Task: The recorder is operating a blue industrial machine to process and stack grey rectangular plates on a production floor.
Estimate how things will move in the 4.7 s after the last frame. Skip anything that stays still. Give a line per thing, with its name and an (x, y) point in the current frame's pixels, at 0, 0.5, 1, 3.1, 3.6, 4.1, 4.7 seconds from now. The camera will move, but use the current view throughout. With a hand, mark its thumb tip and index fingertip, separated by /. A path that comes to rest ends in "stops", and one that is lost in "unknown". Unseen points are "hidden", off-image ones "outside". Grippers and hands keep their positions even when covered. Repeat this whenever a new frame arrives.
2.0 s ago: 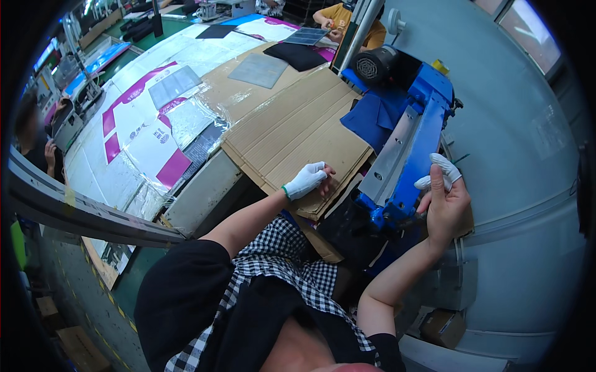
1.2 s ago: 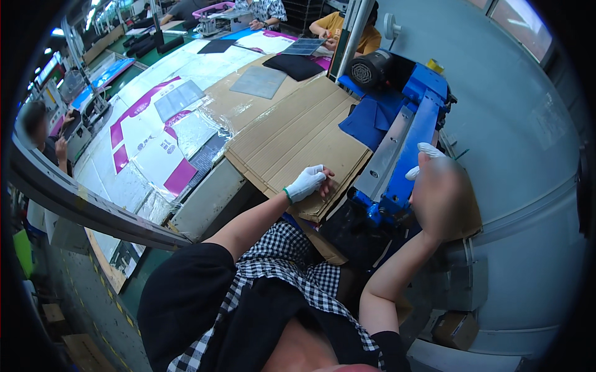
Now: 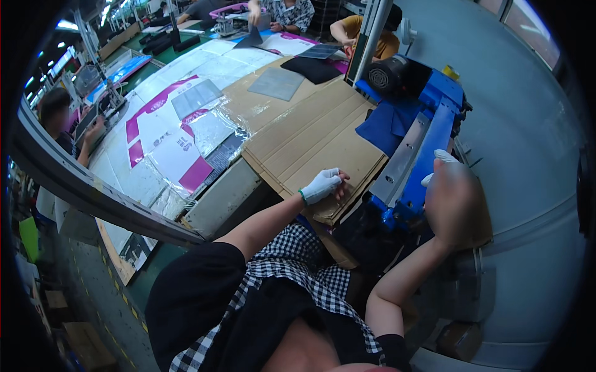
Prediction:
dark grey plate with strips: (320, 51) (320, 51) (320, 51) (320, 51) (320, 51) (266, 126) (288, 137)
left hand: (345, 176)/(349, 181) (344, 177)/(349, 181) (344, 176)/(349, 181) (343, 175)/(349, 180) (343, 175)/(348, 180) (251, 105)/(247, 106) (267, 110)/(258, 108)

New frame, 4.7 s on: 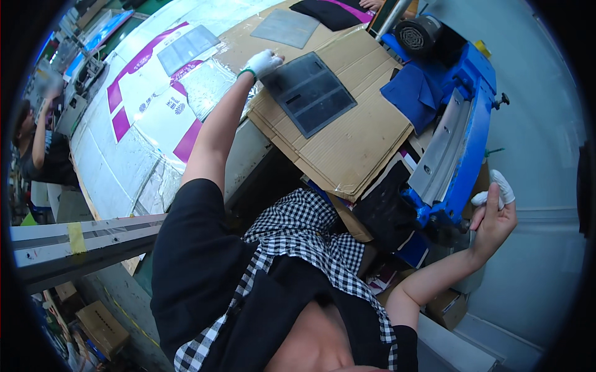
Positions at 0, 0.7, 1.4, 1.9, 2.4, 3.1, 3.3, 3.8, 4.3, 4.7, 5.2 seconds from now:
dark grey plate with strips: (308, 94) (451, 89) (494, 203) (456, 157) (427, 98) (502, 206) (478, 195) (437, 138) (357, 25) (106, 47) (114, 89)
left hand: (277, 56)/(265, 53) (393, 17)/(391, 15) (483, 99)/(471, 102) (436, 103)/(423, 112) (409, 43)/(398, 42) (495, 93)/(490, 118) (453, 85)/(453, 105) (434, 96)/(429, 109) (334, 5)/(331, 12) (127, 15)/(114, 22) (360, 130)/(360, 134)
right hand: (495, 186)/(495, 174) (513, 201)/(503, 185) (503, 232)/(502, 216) (481, 195)/(464, 180) (491, 188)/(481, 178) (514, 234)/(514, 216) (496, 218)/(493, 200) (484, 198)/(467, 179) (481, 189)/(487, 166) (473, 187)/(486, 171) (480, 186)/(484, 177)

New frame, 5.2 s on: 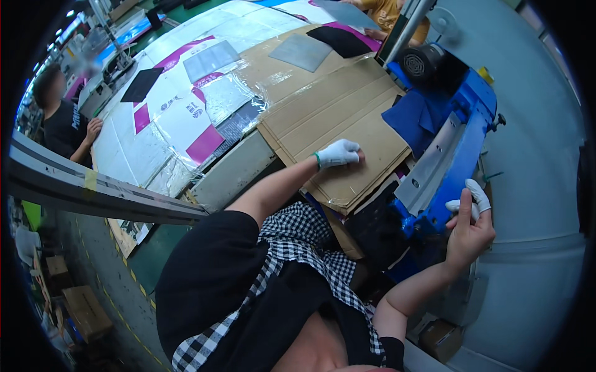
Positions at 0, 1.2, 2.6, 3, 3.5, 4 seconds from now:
grey slotted plate: (346, 13) (320, 117) (505, 156) (509, 215) (467, 202) (420, 130)
left hand: (359, 151)/(359, 155) (301, 99)/(289, 92) (466, 67)/(467, 71) (500, 150)/(493, 152) (439, 112)/(432, 125) (416, 103)/(411, 114)
right hand: (465, 194)/(470, 187) (475, 206)/(481, 198) (532, 222)/(520, 206) (521, 251)/(520, 238) (484, 218)/(477, 206) (482, 213)/(474, 206)

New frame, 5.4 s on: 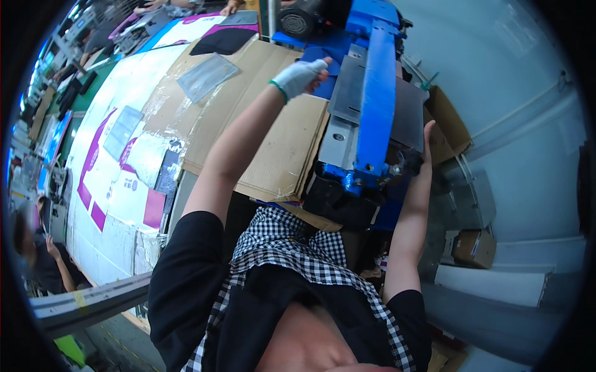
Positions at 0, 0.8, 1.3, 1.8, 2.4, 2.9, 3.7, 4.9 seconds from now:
grey slotted plate: (377, 101) (146, 48) (120, 78) stops
grey slotted plate: hidden hidden hidden hidden (219, 88) (224, 128) (339, 46) (359, 99)
left hand: (327, 64)/(328, 74) (131, 49)/(128, 55) (214, 55)/(217, 64) (282, 129)/(292, 135) (264, 140)/(270, 142) (191, 119)/(183, 121) (269, 8)/(280, 18) (329, 62)/(330, 74)
right hand: (430, 121)/(407, 113) (395, 123)/(405, 101) (397, 118)/(405, 103) (381, 129)/(392, 114) (392, 122)/(396, 112) (400, 119)/(402, 108) (451, 98)/(427, 93) (427, 118)/(410, 117)

